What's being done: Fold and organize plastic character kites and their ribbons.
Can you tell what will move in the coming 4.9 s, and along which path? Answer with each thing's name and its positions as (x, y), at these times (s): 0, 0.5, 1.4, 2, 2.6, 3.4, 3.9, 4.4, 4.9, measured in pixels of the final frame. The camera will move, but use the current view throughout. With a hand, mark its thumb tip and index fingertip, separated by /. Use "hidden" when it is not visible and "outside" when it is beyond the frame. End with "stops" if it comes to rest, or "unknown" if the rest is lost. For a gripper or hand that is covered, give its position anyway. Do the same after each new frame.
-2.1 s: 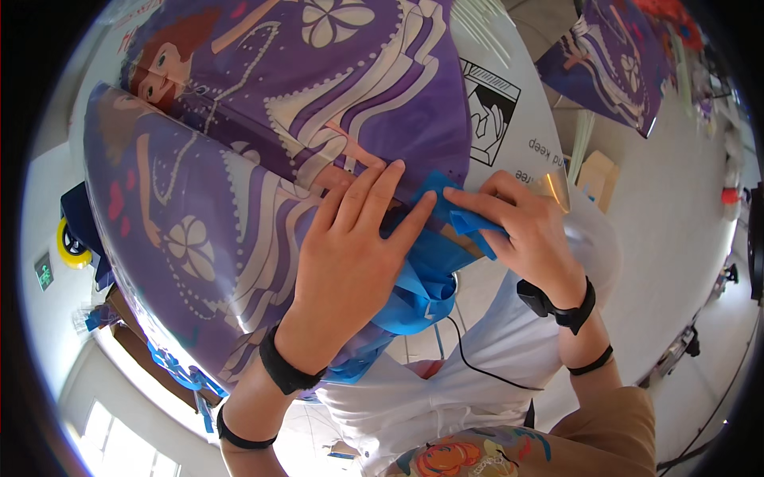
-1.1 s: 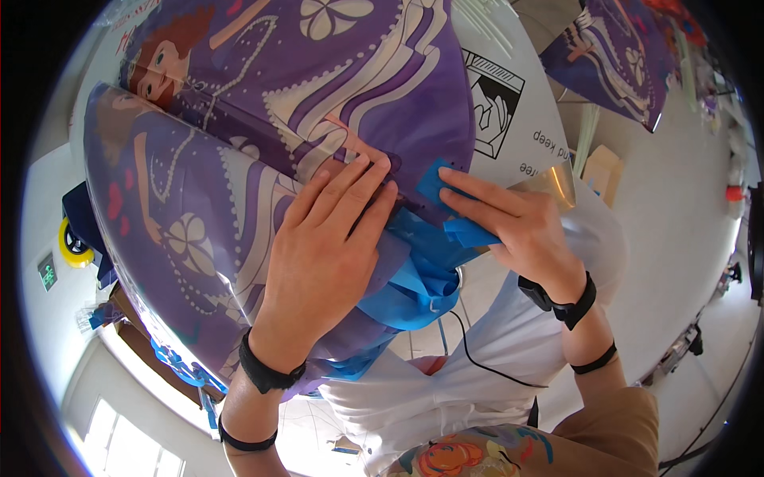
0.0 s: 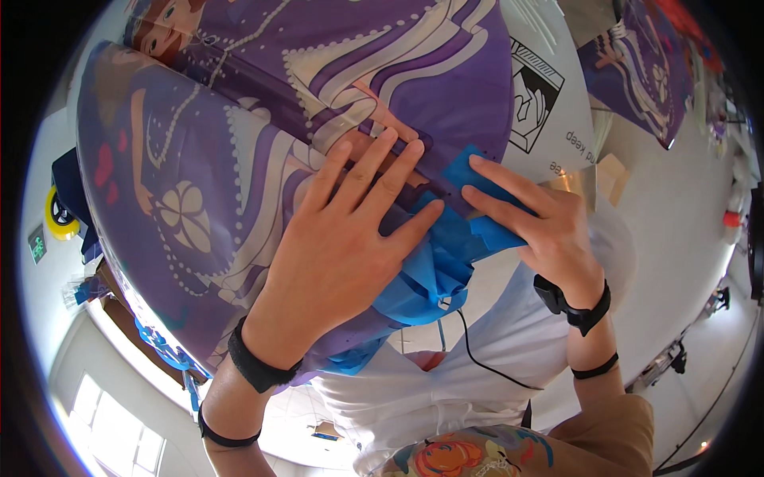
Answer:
bunch of blue ribbons: (494, 234) (497, 236) (491, 235) (487, 223) (483, 219) (499, 202) (499, 203) (497, 203) (448, 222)
blue ribbon tail strip: (468, 176) (469, 179) (470, 177) (472, 180) (466, 182) (475, 176) (473, 178) (476, 176) (427, 192)
left hand: (394, 237)/(432, 209) (395, 236)/(431, 209) (389, 238)/(433, 206) (329, 313)/(382, 267) (93, 275)/(84, 228) (87, 227)/(95, 231) (91, 246)/(101, 246) (98, 249)/(106, 242) (84, 312)/(87, 312)
right hand: (507, 217)/(473, 193) (508, 218)/(476, 197) (512, 222)/(475, 197) (498, 221)/(470, 193) (496, 220)/(470, 195) (522, 198)/(482, 177) (523, 196)/(484, 176) (522, 199)/(482, 177) (475, 209)/(431, 193)

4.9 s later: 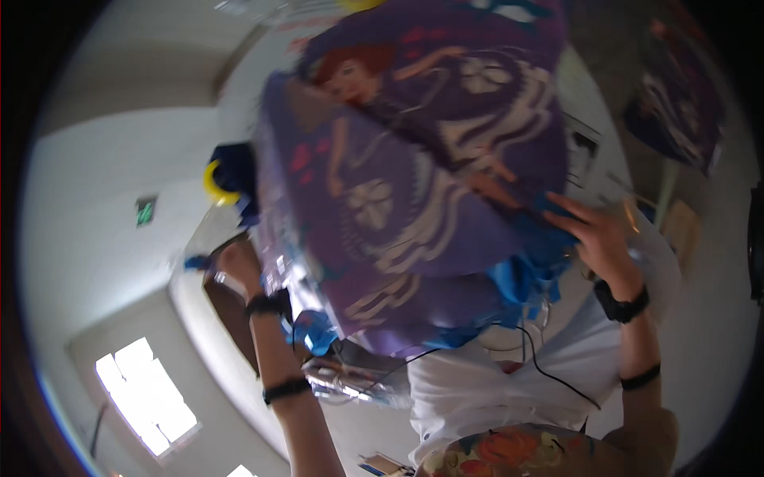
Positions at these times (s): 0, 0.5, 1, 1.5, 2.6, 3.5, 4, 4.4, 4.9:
bunch of blue ribbons: (559, 238) (575, 242) (573, 242) (574, 243) (578, 236) (674, 145) (591, 240) (590, 238) (582, 242)
blue ribbon tail strip: (547, 207) (570, 203) (570, 205) (573, 209) (586, 205) (596, 227) (573, 201) stops
piece of clear tape: (222, 277) (559, 200) (570, 195) (569, 205) hidden hidden hidden hidden hidden
left hand: (239, 240)/(240, 242) (545, 184)/(577, 152) (549, 184)/(579, 162) (558, 185)/(579, 173) (549, 215)/(557, 189) (603, 26)/(604, 7) (557, 263)/(553, 229) (577, 267)/(565, 233) (567, 262)/(562, 245)
right hand: (577, 235)/(550, 215) (590, 242)/(572, 218) (584, 237)/(571, 222) (585, 243)/(570, 222) (586, 236)/(574, 220) (669, 144)/(666, 136) (602, 234)/(579, 211) (592, 235)/(567, 206) (584, 241)/(560, 217)

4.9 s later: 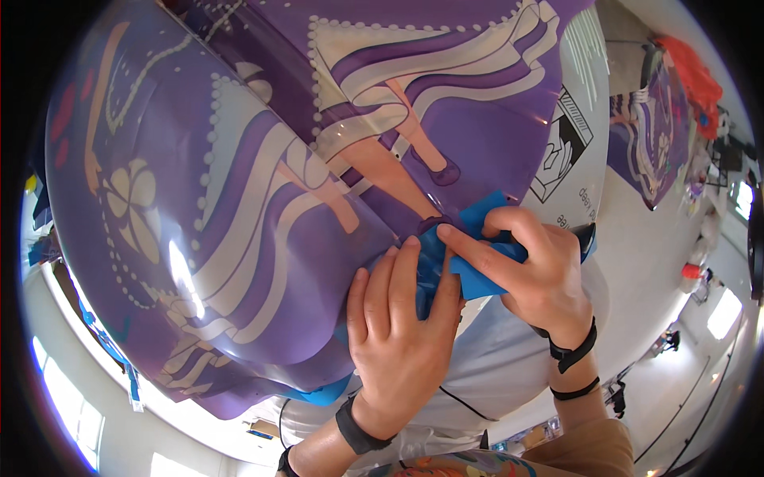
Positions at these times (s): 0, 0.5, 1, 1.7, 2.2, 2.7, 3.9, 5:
bunch of blue ribbons: (483, 272) (478, 270) (539, 230) (539, 212) (534, 178) (575, 190) (548, 228) (535, 235)
blue ribbon tail strip: (480, 215) (480, 212) (491, 231) (492, 230) (492, 235) (518, 236) (496, 241) (483, 233)
left hand: (451, 293)/(443, 266) (445, 294)/(440, 273) (454, 303)/(447, 254) (446, 294)/(460, 244) (460, 275)/(457, 237) (462, 276)/(459, 227) (433, 289)/(453, 253) (436, 291)/(455, 254)
right hand: (482, 263)/(450, 229) (478, 263)/(447, 226) (516, 236)/(523, 202) (493, 225)/(506, 210) (485, 195)/(490, 183) (522, 195)/(523, 190) (504, 236)/(529, 208) (497, 235)/(526, 213)

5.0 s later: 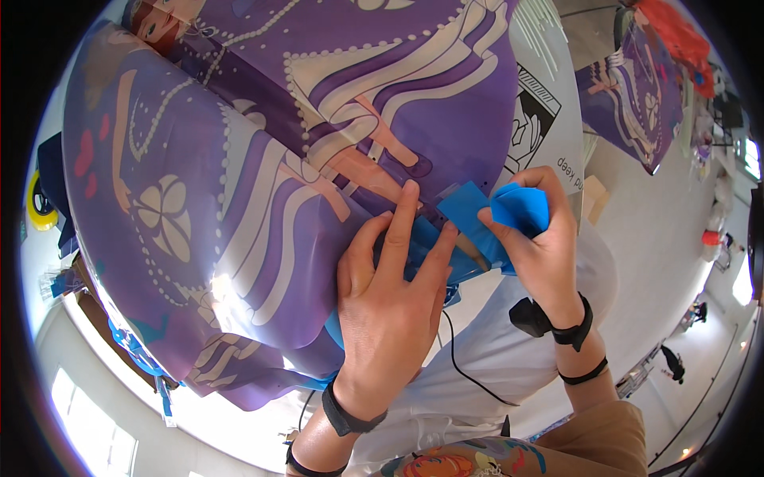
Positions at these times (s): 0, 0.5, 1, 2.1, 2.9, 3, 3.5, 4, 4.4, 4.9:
bunch of blue ribbons: (521, 210) (514, 209) (512, 206) (576, 191) (550, 233) (552, 231) (518, 213) (517, 209) (499, 230) (491, 242)
blue ribbon tail strip: (470, 215) (466, 212) (464, 209) (504, 210) (483, 242) (487, 243) (471, 216) (470, 215) (462, 198) (455, 197)
piece of clear tape: (448, 193) (448, 193) (448, 193) (467, 188) hidden hidden hidden hidden hidden hidden
left hand: (434, 274)/(446, 237) (429, 274)/(448, 238) (430, 275)/(449, 239) (431, 274)/(442, 235) (448, 225)/(411, 158) (450, 226)/(421, 157) (442, 206)/(414, 134) (427, 192)/(411, 127) (426, 185)/(416, 127) (416, 184)/(420, 126)
right hand: (485, 215)/(507, 190) (486, 212)/(507, 187) (483, 210)/(506, 184) (514, 206)/(541, 174) (504, 240)/(524, 204) (507, 240)/(522, 201) (471, 239)/(494, 198) (484, 216)/(504, 196) (491, 228)/(492, 199) (483, 238)/(470, 191)

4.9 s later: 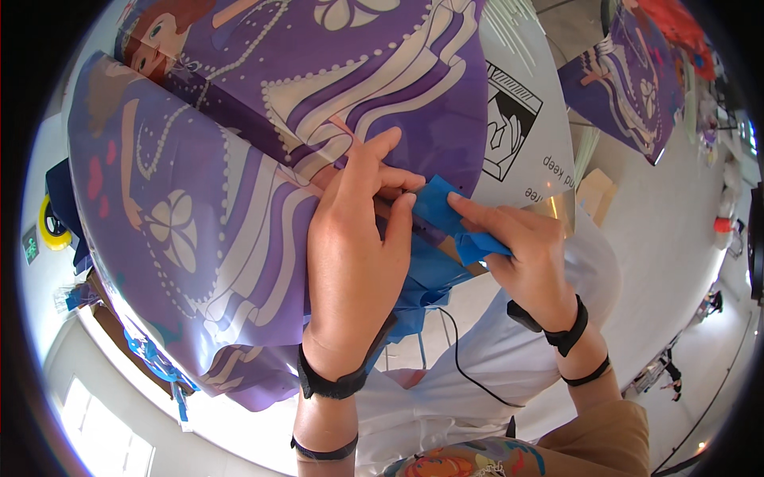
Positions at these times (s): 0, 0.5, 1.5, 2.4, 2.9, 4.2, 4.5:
left hand: (399, 195)/(397, 139) (396, 203)/(402, 143) (383, 202)/(408, 152) (384, 203)/(406, 151) (385, 208)/(409, 154) (393, 236)/(423, 157) (396, 233)/(421, 157)
right hand: (474, 243)/(455, 198) (469, 249)/(456, 197) (477, 252)/(451, 206) (478, 251)/(453, 207) (480, 252)/(453, 207) (477, 255)/(440, 219) (477, 254)/(440, 218)

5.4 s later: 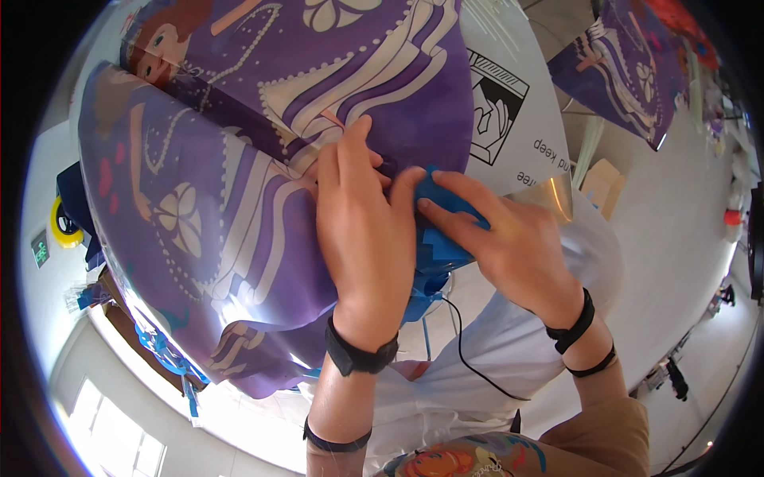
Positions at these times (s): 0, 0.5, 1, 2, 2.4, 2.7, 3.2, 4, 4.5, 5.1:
purple princess kite: (253, 134) (253, 134) (226, 100) (268, 104) (273, 87) (257, 71) (261, 59) (148, 271) (143, 339) (143, 317)
bunch of blue ribbons: (468, 217) (630, 112) (588, 100) (562, 98) (559, 98) (551, 95) (536, 82) (226, 407) (232, 402) (233, 373)
blue ribbon tail strip: (439, 193) (485, 228) (485, 228) (485, 228) (485, 228) (485, 228) (485, 228) (485, 228) hidden hidden
right hand: (466, 229)/(439, 204) (609, 104)/(599, 85) (569, 98)/(560, 81) (544, 96)/(539, 85) (552, 98)/(549, 89) (539, 98)/(539, 87) (525, 85)/(529, 69) (238, 402)/(188, 403) (241, 399)/(202, 392) (233, 373)/(214, 359)

